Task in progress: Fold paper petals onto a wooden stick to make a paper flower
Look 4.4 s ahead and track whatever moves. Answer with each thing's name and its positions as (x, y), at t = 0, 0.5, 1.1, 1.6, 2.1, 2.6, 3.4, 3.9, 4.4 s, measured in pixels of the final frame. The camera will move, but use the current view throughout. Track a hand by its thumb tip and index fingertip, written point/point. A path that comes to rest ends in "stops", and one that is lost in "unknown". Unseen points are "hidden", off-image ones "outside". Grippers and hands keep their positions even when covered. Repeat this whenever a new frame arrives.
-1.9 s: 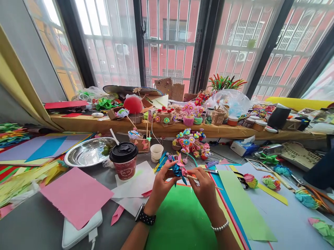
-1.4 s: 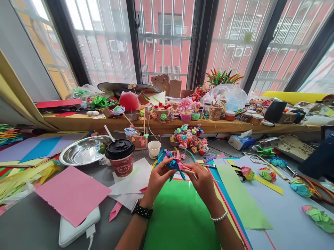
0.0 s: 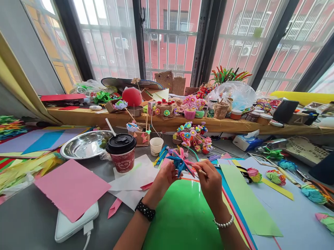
pink and blue paper flower: (181, 162) (180, 163) (179, 162) (184, 165) (183, 168) (184, 168) (183, 168) (177, 180) (183, 195)
thin wooden stick: (208, 176) (205, 177) (203, 178) (204, 177) (200, 180) (201, 180) (200, 179) (198, 180) (198, 183)
left hand: (173, 161)/(179, 164) (184, 171)/(170, 150) (176, 162)/(174, 159) (182, 174)/(186, 161) (180, 171)/(186, 163) (181, 171)/(184, 167) (179, 173)/(183, 170) (181, 175)/(180, 175) (183, 185)/(182, 181)
right hand: (196, 166)/(192, 168) (193, 166)/(192, 173) (185, 171)/(185, 163) (190, 169)/(186, 162) (187, 171)/(185, 165) (188, 172)/(187, 164) (186, 172)/(184, 166) (181, 177)/(184, 178) (181, 182)/(186, 183)

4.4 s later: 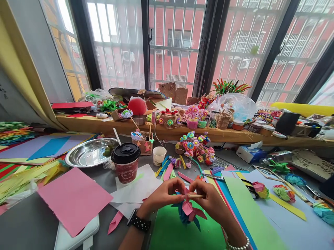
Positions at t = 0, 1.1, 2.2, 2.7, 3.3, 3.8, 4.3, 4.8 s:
pink and blue paper flower: (188, 210) (186, 203) (187, 202) (186, 200) (188, 201) (187, 199) (186, 195) (186, 195)
left hand: (188, 198)/(187, 194) (188, 192)/(185, 189) (188, 192)/(185, 188) (187, 190)/(184, 187) (188, 189)/(186, 187) (187, 186)/(186, 187) (184, 187)/(186, 186) (187, 190)/(184, 186)
right hand: (186, 195)/(190, 197) (187, 191)/(189, 192) (186, 192)/(189, 192) (186, 189)/(187, 190) (187, 188)/(189, 191) (188, 189)/(187, 188) stops

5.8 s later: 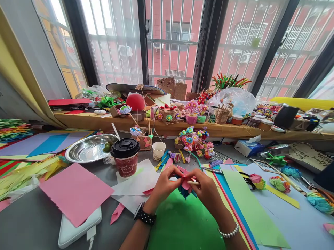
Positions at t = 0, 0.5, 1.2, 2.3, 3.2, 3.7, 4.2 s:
pink and blue paper flower: (186, 184) (187, 175) (188, 175) (187, 173) (187, 176) (185, 193) (185, 189)
left hand: (186, 178)/(183, 178) (189, 181)/(186, 170) (189, 180)/(186, 170) (189, 179)/(184, 166) (169, 161)/(185, 170) (182, 175)/(183, 178) (182, 175)/(178, 176)
right hand: (190, 181)/(186, 180) (194, 174)/(192, 169) (194, 175)/(189, 172) (196, 177)/(190, 168) (196, 175)/(191, 169) (189, 182)/(183, 181) (190, 182)/(185, 183)

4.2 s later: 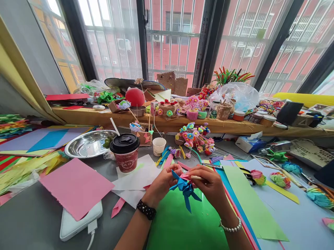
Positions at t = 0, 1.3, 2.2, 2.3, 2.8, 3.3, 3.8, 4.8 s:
pink and blue paper flower: (185, 185) (186, 165) (186, 164) (187, 166) (186, 168) (185, 170) (185, 171) (189, 172)
thin wooden stick: (206, 178) (211, 173) (206, 175) (208, 173) (207, 175) (207, 178) (207, 179) (215, 179)
left hand: (182, 170)/(179, 172) (182, 167)/(178, 166) (189, 174)/(181, 155) (190, 175)/(183, 157) (190, 177)/(180, 156) (189, 178)/(184, 159) (189, 176)/(183, 164) (187, 174)/(181, 157)
right hand: (190, 178)/(185, 178) (199, 167)/(195, 164) (195, 170)/(190, 168) (195, 169)/(192, 168) (193, 171)/(189, 170) (191, 172)/(186, 172) (195, 168)/(190, 177) (191, 170)/(189, 173)

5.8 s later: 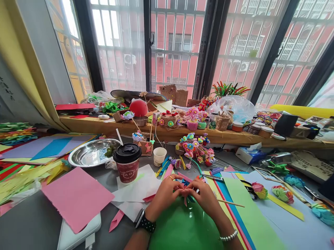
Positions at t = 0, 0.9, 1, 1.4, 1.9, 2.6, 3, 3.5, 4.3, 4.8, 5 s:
pink and blue paper flower: (186, 190) (185, 186) (184, 186) (188, 190) (188, 192) (186, 179) (185, 177) stops
thin wooden stick: (214, 199) (211, 193) (211, 194) (213, 199) (213, 202) (211, 191) (208, 189) (209, 189) (211, 190) stops
left hand: (185, 190)/(187, 194) (183, 185)/(186, 187) (184, 186)/(186, 188) (185, 187)/(188, 189) (185, 188)/(188, 190) (188, 186)/(177, 166) (188, 188)/(180, 164) stops
right hand: (186, 189)/(185, 194) (188, 185)/(184, 188) (187, 185)/(184, 189) (186, 183)/(188, 192) (186, 185)/(185, 192) (190, 181)/(189, 185) stops

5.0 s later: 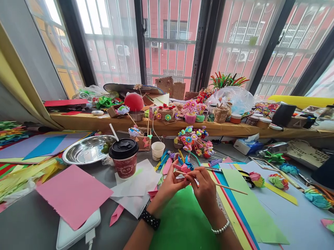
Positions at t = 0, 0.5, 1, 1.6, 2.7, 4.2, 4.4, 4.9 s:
pink and blue paper flower: (184, 168) (185, 168) (185, 169) (185, 169) (186, 174) (185, 173) (178, 165) (181, 167)
left hand: (189, 181)/(178, 159) (190, 180)/(179, 158) (191, 181)/(180, 159) (191, 180)/(181, 160) (187, 184)/(186, 164) (185, 179)/(185, 165) (180, 169)/(178, 158) (178, 168)/(177, 156)
right hand: (189, 175)/(188, 176) (190, 175)/(188, 176) (190, 174)/(189, 175) (190, 175)/(190, 175) (190, 181)/(188, 168) (191, 178)/(189, 167) (193, 177)/(190, 169) (195, 173)/(193, 174)

